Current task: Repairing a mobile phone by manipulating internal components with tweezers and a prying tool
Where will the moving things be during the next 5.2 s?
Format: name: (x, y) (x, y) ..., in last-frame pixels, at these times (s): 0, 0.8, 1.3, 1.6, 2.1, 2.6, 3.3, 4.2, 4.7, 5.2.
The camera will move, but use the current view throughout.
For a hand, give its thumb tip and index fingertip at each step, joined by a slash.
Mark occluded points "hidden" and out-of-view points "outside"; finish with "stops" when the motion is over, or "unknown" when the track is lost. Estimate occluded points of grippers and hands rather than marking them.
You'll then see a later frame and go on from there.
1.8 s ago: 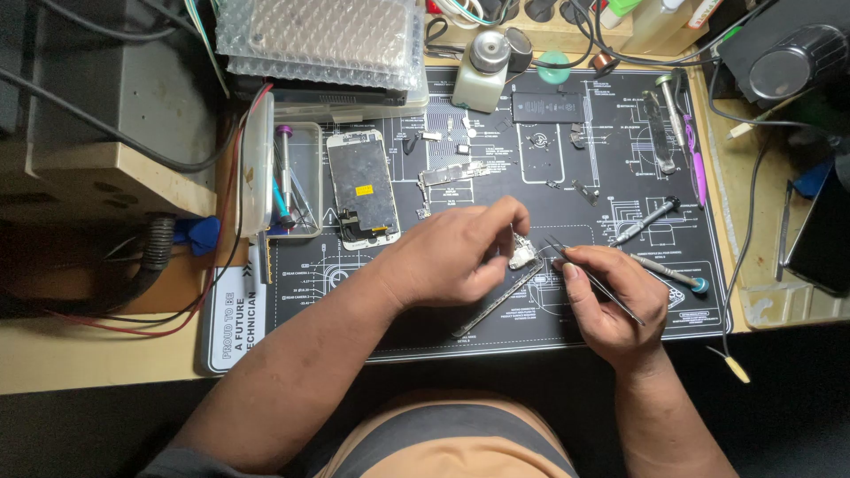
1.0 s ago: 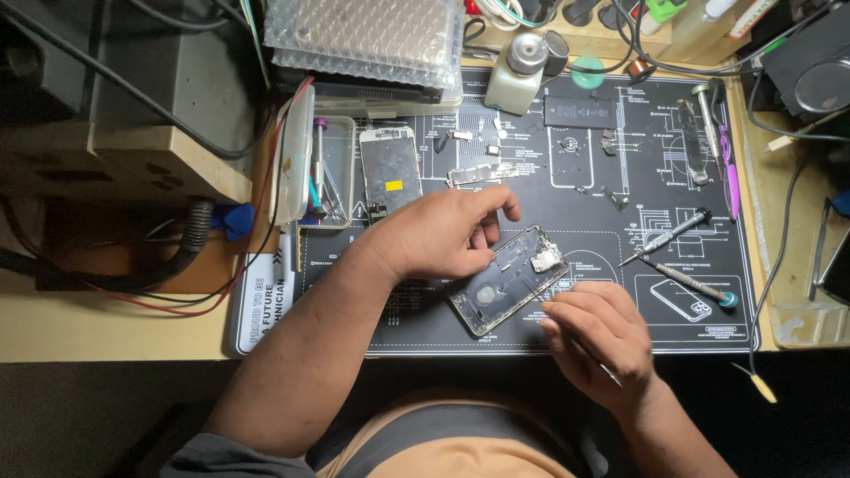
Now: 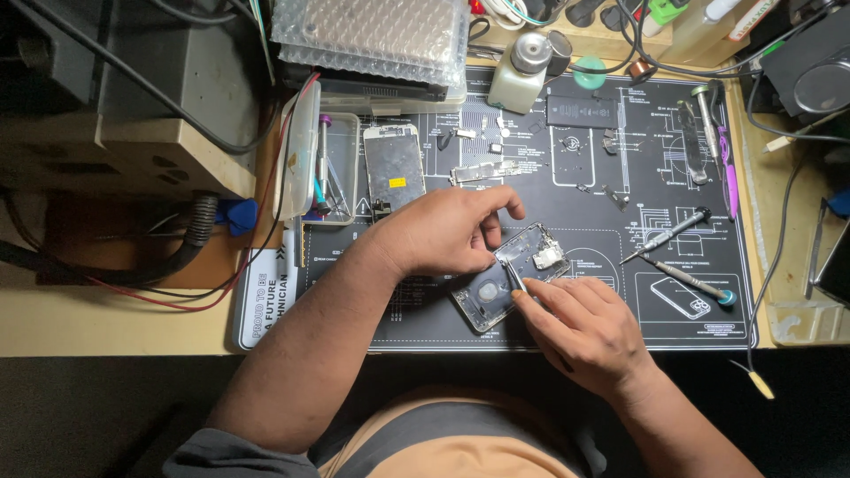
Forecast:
metal tweezers: (534, 307) (529, 284) (543, 261) (537, 266) (574, 301) (559, 308) (545, 299) stops
left hand: (481, 256)/(517, 224) (474, 252)/(523, 214) (488, 262)/(519, 218) (494, 258)/(518, 222) (514, 249)/(508, 248) (508, 253)/(503, 254) (512, 242)/(508, 246) (516, 239)/(515, 239) (512, 243)/(520, 241) (521, 251)/(522, 241)
right hand: (531, 315)/(518, 295) (533, 306)/(514, 282) (550, 289)/(531, 266) (542, 294)/(525, 273) (559, 329)/(546, 301) (528, 347)/(545, 331) (520, 333)/(536, 320) stops

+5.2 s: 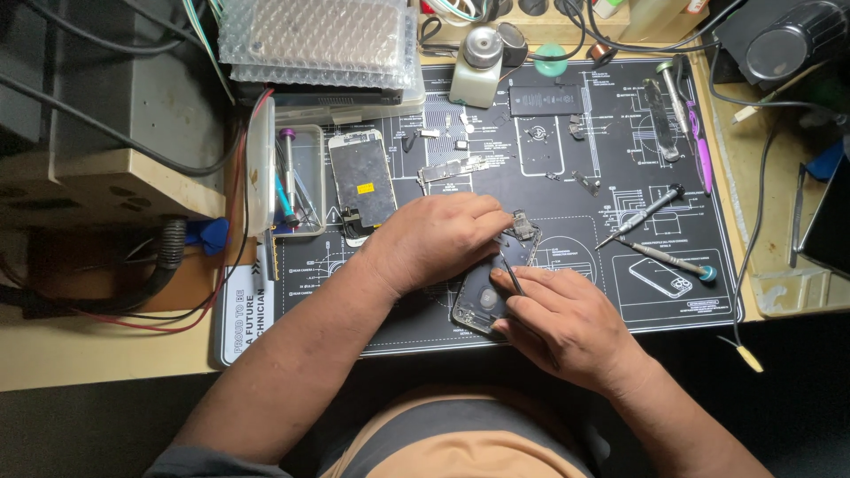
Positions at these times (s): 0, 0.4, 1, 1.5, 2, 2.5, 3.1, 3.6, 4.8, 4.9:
open phone housing: (494, 279) (494, 278) (494, 278) (513, 272) (520, 274) stops
metal tweezers: (519, 289) (521, 290) (520, 289) (553, 291) (584, 282) (557, 265) (551, 258) (547, 245) stops
left hand: (492, 245)/(492, 235) (487, 236)/(487, 236) (497, 230)/(484, 230) (499, 231)/(485, 234) (502, 234)/(491, 232) (500, 234)/(500, 232) (499, 231)/(500, 229) (513, 251)/(504, 233) (490, 227)/(497, 235) (490, 229)/(496, 235)
right hand: (497, 324)/(510, 313) (498, 325)/(511, 312) (497, 324)/(512, 314) (553, 325)/(529, 283) (573, 281)/(579, 267) (547, 277)/(550, 267) (540, 282)/(540, 257) (530, 296)/(540, 248) (570, 286)/(551, 246) (572, 284)/(552, 246)

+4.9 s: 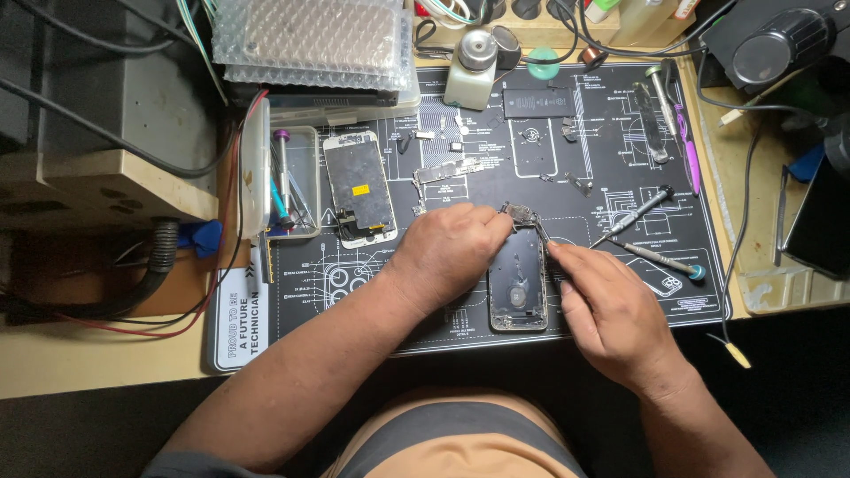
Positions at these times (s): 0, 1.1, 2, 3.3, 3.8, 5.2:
left hand: (486, 230)/(492, 237) (492, 230)/(492, 235) (507, 241)/(503, 224) (511, 276)/(504, 213) stops
right hand: (567, 285)/(547, 247) (552, 289)/(544, 265) (549, 289)/(539, 264) (552, 287)/(540, 263) (552, 288)/(541, 273) (553, 286)/(541, 277)

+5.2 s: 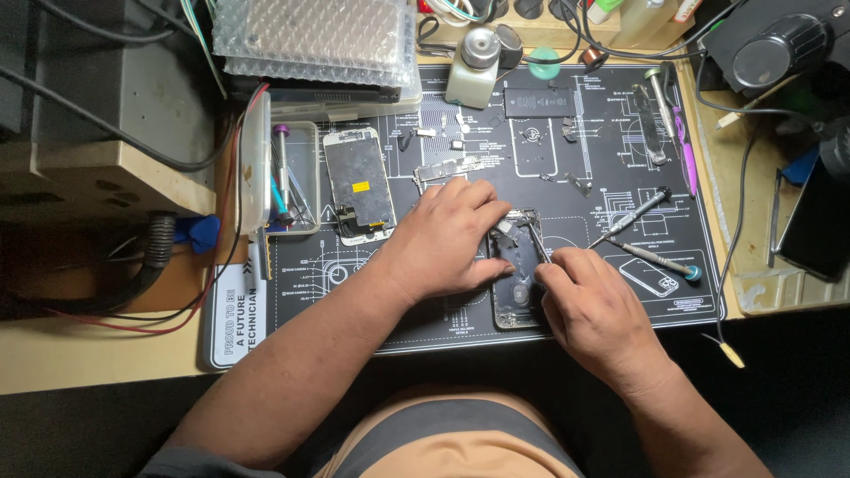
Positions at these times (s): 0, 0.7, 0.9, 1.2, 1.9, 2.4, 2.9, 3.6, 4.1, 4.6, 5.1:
open phone housing: (518, 270) (518, 270) (518, 270) (518, 270) (516, 270) (516, 270) (500, 274) (494, 273) (485, 281) stops
metal tweezers: (543, 254) (543, 249) (544, 250) (546, 250) (545, 249) (548, 244) (611, 277) (585, 219) (576, 232) (570, 240) (564, 241)
left hand: (508, 273)/(504, 212) (509, 274)/(502, 212) (509, 273)/(504, 213) (508, 273)/(504, 212) (506, 273)/(506, 212) (505, 272)/(505, 212) (486, 270)/(525, 187) (482, 266)/(467, 226) (473, 261)/(495, 227) (474, 264)/(481, 234) (475, 264)/(485, 231)
right hand: (551, 285)/(540, 276) (559, 280)/(549, 274) (553, 279)/(541, 270) (553, 281)/(539, 270) (553, 281)/(527, 258) (561, 281)/(534, 250) (607, 308)/(589, 273) (578, 230)/(560, 212) (558, 236)/(554, 226) (540, 240)/(544, 233) (535, 241)/(537, 235)

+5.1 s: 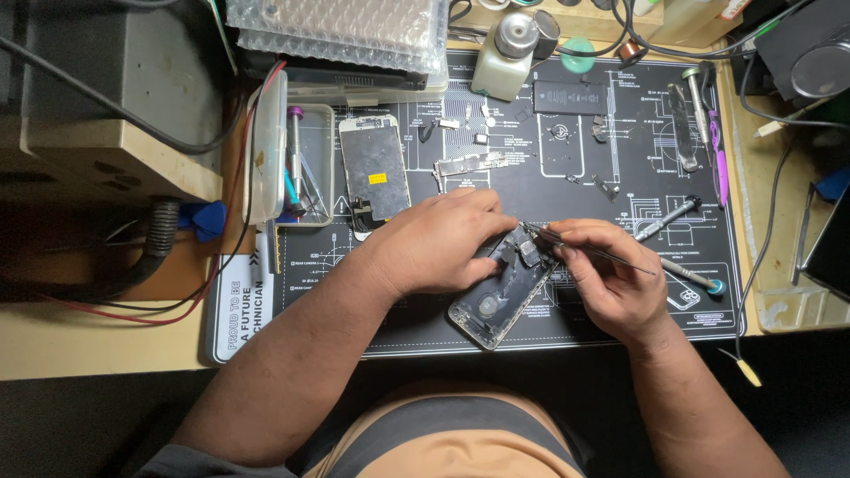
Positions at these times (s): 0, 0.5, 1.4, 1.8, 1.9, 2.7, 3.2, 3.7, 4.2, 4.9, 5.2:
metal tweezers: (594, 250) (581, 216) (602, 231) (593, 246) (591, 246) (593, 219) (601, 226) (599, 238) (594, 238) (592, 235) (598, 217)
right hand: (562, 248)/(564, 241) (574, 218)/(565, 214) (587, 233)/(566, 216) (565, 244)/(558, 236) (562, 244)/(555, 236) (573, 224)/(560, 224) (575, 229)/(564, 225) (577, 238)/(567, 235) (573, 237)/(566, 232) (569, 236)/(562, 231) (576, 222)/(564, 224)

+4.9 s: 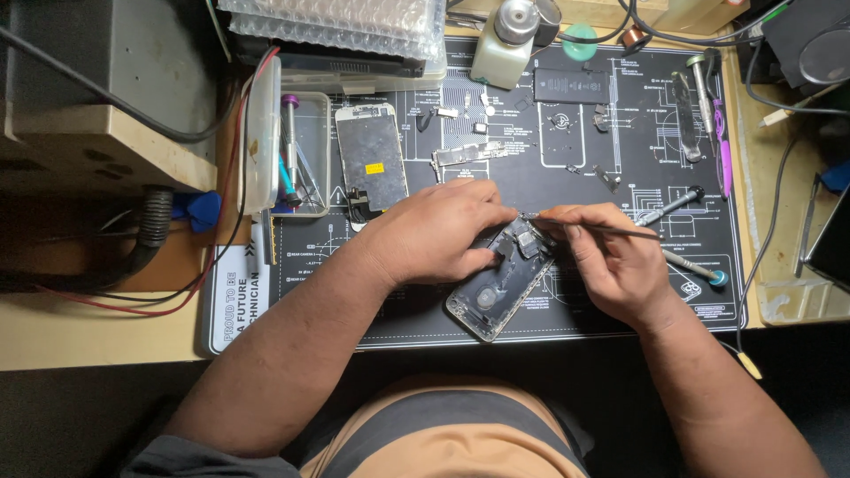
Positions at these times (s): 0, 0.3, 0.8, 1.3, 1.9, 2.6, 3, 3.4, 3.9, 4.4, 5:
metal tweezers: (592, 227) (598, 208) (605, 233) (600, 236) (595, 247) (602, 222) (594, 244) (598, 217) (594, 234) (598, 208) (593, 223)
right hand: (569, 227)/(562, 223) (577, 213)/(564, 215) (579, 231)/(573, 226) (575, 230)/(569, 229) (562, 240)/(557, 235) (581, 223)/(570, 224) (563, 237)/(558, 230) (580, 217)/(568, 217) (566, 232)/(561, 227) (581, 211)/(570, 213) (572, 223)/(565, 216)

